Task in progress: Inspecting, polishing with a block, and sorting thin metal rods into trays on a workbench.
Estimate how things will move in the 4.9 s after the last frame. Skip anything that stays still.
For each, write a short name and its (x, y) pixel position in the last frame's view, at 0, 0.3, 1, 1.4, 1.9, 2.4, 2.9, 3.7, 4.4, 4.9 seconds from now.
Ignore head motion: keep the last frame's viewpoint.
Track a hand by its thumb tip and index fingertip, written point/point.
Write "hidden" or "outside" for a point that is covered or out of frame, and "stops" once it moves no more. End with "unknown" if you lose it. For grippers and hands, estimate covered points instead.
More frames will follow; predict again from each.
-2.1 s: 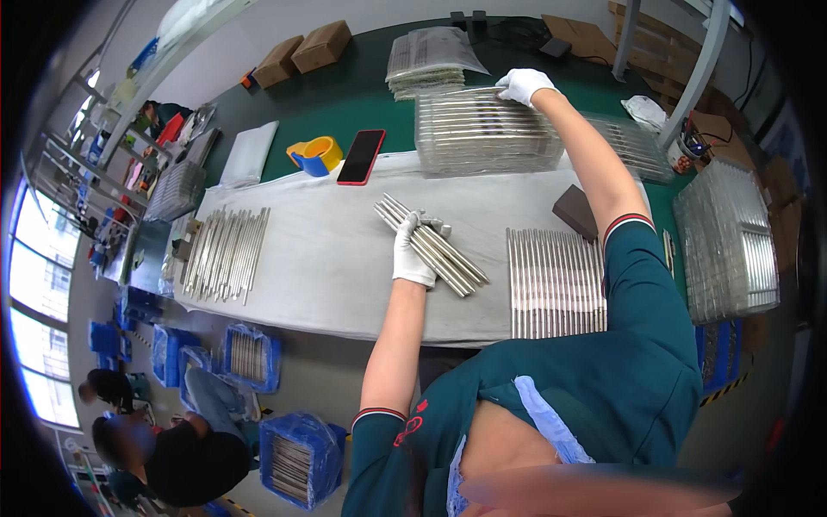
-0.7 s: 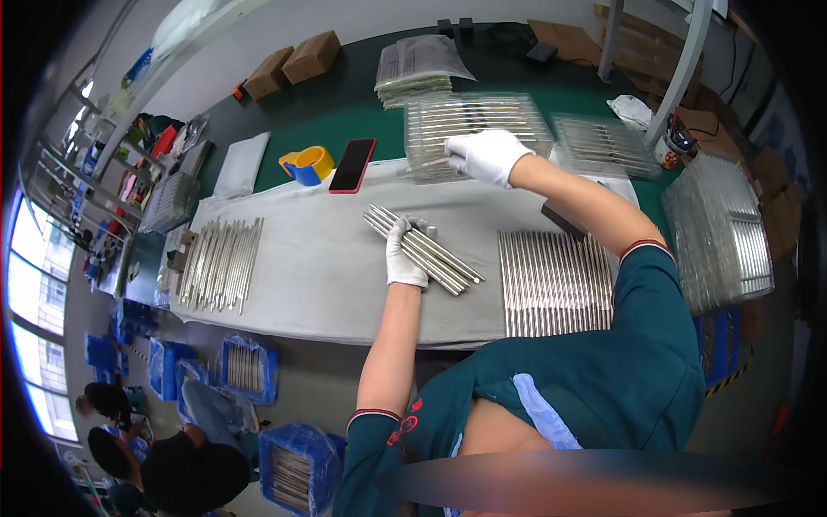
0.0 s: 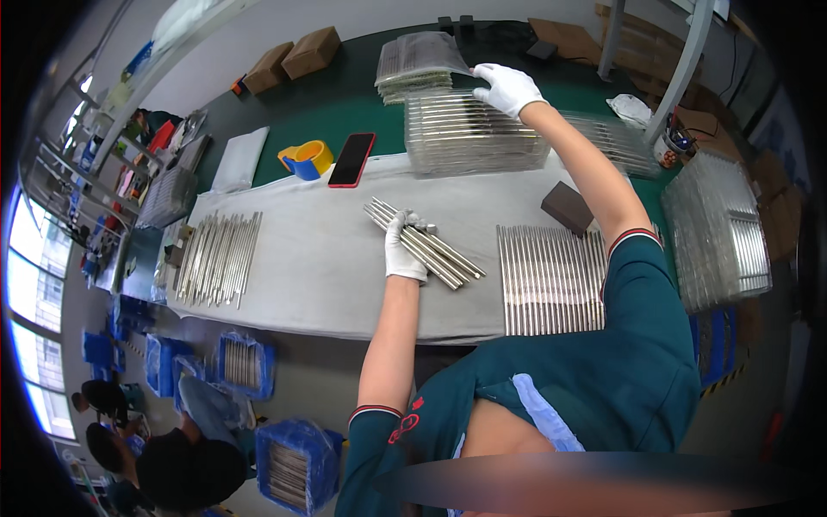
small bunch of metal rods: (424, 243) (418, 241) (410, 235) (414, 234) (417, 241) (426, 241) (427, 242) (402, 229) stops
clear plastic tray: hidden hidden (741, 227) (737, 222) (706, 132) (477, 104) (475, 115) stops
left hand: (398, 211)/(405, 212) (389, 208)/(395, 207) (385, 206)/(391, 206) (391, 205)/(396, 208) (390, 209)/(396, 211) (401, 208)/(407, 209) (402, 209)/(408, 210) (375, 207)/(386, 198) (379, 209)/(385, 203) (383, 208)/(385, 201)
right hand: (476, 91)/(476, 73) (617, 172)/(622, 134) (735, 281)/(736, 276) (743, 272)/(746, 273) (763, 173)/(757, 166) (537, 67)/(539, 78) (457, 151)/(454, 122) (414, 240)/(425, 231) (455, 197)/(450, 189) (502, 120)/(498, 109)

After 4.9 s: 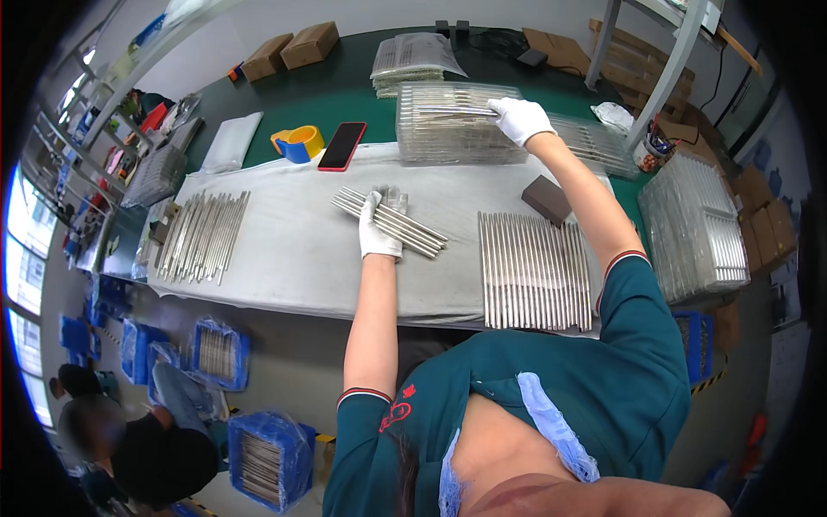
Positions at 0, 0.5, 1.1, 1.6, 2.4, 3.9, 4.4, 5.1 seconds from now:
right hand: (492, 119)/(489, 108) (481, 111)/(481, 103) (449, 100)/(455, 86) (403, 228)/(410, 219) (486, 94)/(486, 88) (477, 90)/(471, 80) (479, 83)/(476, 79) (687, 221)/(704, 203)

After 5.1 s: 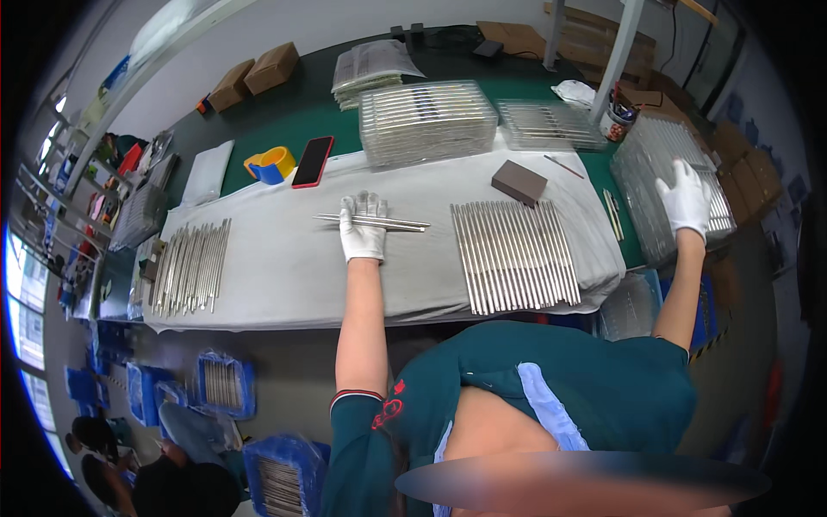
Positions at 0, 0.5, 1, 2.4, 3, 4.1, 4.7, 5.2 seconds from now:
small bunch of metal rods: (373, 222) (368, 227) (366, 227) (374, 229) (375, 228) (384, 183) (413, 113) hidden
clear plastic tray: (682, 165) (692, 175) (690, 174) (414, 86) (434, 108) (428, 111) stops
left hand: (341, 203)/(346, 198) (334, 210)/(340, 207) (334, 209)/(340, 205) (347, 209)/(352, 201) (355, 207)/(358, 198) (328, 200)/(360, 184) stops
right hand: (661, 180)/(675, 160) (694, 236)/(699, 235) (697, 229)/(701, 227) (486, 56)/(483, 63) (405, 126)/(397, 109) (392, 204)/(384, 197) (443, 113)/(443, 106) (437, 102)/(436, 81)

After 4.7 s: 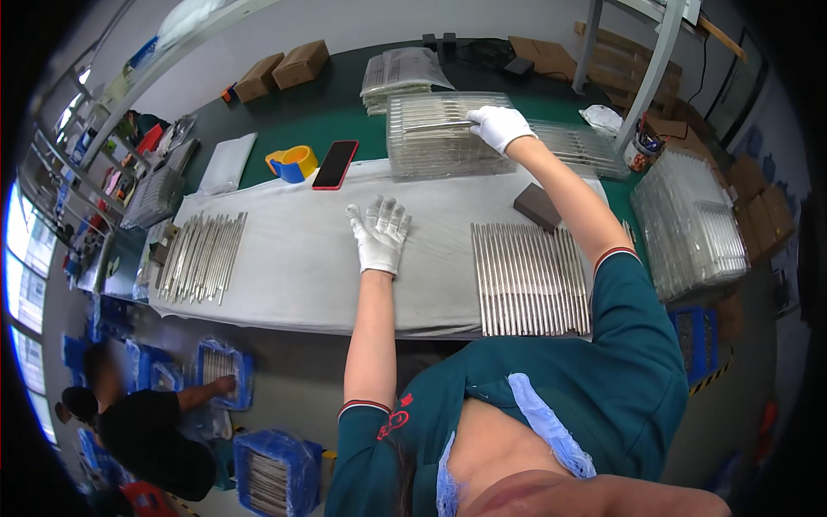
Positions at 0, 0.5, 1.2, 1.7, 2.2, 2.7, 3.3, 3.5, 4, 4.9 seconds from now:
large bundle of metal rods: (529, 278) (529, 278) (529, 278) (527, 283) (476, 286) (464, 290) (465, 291) (466, 297) (465, 294) (463, 209)
brown polishing block: (536, 206) (536, 206) (579, 184) (590, 201) stops
left hand: (348, 206)/(379, 197) (349, 206)/(381, 197) (350, 207)/(379, 202) (534, 295)/(524, 256) (450, 301)/(431, 267) (449, 236)/(441, 223) (455, 242)/(443, 224) (457, 248)/(445, 232) (387, 331)/(390, 289) (481, 186)/(468, 174)
right hand: (472, 128)/(472, 121) (467, 117)/(467, 95) (577, 199)/(587, 174) (539, 297)/(533, 255) (475, 280)/(466, 239) (465, 242)/(469, 221) (462, 241)/(463, 224) (464, 248)/(465, 230) (539, 327)/(520, 281) (477, 179)/(467, 184)

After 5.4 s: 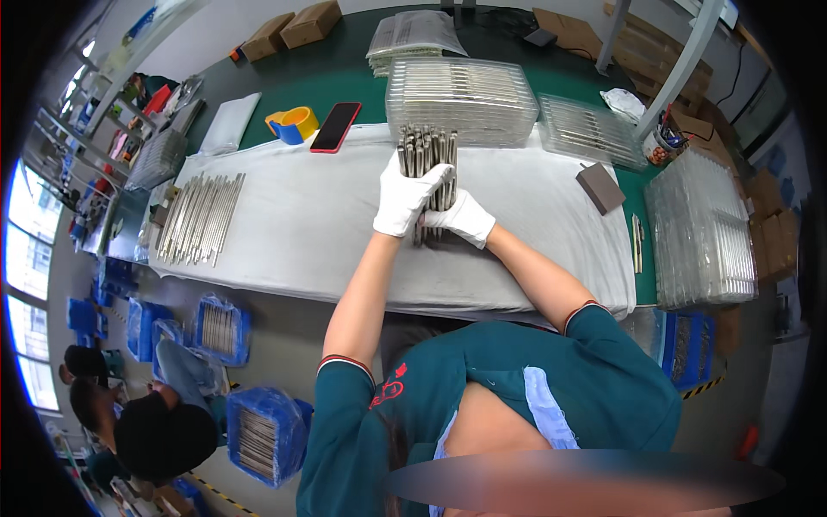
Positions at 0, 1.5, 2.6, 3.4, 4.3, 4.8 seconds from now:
large bundle of metal rods: (428, 174) (447, 266) (380, 213) (488, 267) (409, 194) (411, 207)
left hand: (444, 167)/(429, 145) (461, 274)/(444, 235) (396, 202)/(393, 200) (494, 272)/(503, 258) (437, 198)/(412, 174) (445, 216)/(415, 180)
right hand: (418, 220)/(416, 205) (425, 268)/(408, 254) (402, 271)/(393, 230) (511, 295)/(509, 291) (404, 258)/(396, 201) (407, 267)/(395, 223)

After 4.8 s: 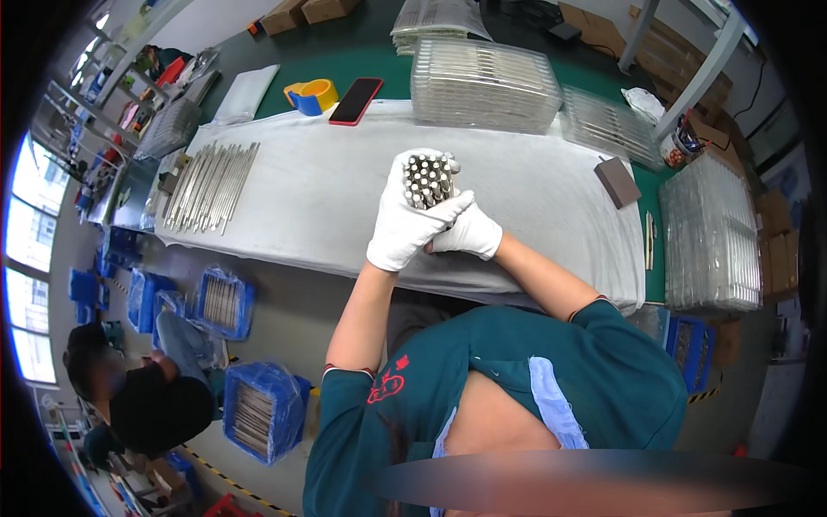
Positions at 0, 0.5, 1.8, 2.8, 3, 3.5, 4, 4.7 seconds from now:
large bundle of metal rods: (429, 185) (441, 191) (436, 180) (445, 185) (454, 178) (468, 162) (473, 154) (491, 154)
left hand: (466, 194)/(437, 156) (468, 193)/(441, 164) (464, 186)/(436, 156) (478, 203)/(435, 151) (475, 196)/(445, 160) (502, 166)/(459, 132) (494, 164)/(465, 141) (488, 177)/(471, 152)
right hand: (420, 246)/(410, 200) (417, 238)/(406, 209) (419, 236)/(416, 182) (428, 242)/(411, 212) (435, 243)/(421, 207) (490, 166)/(471, 136) (460, 166)/(454, 142) (471, 179)/(466, 161)

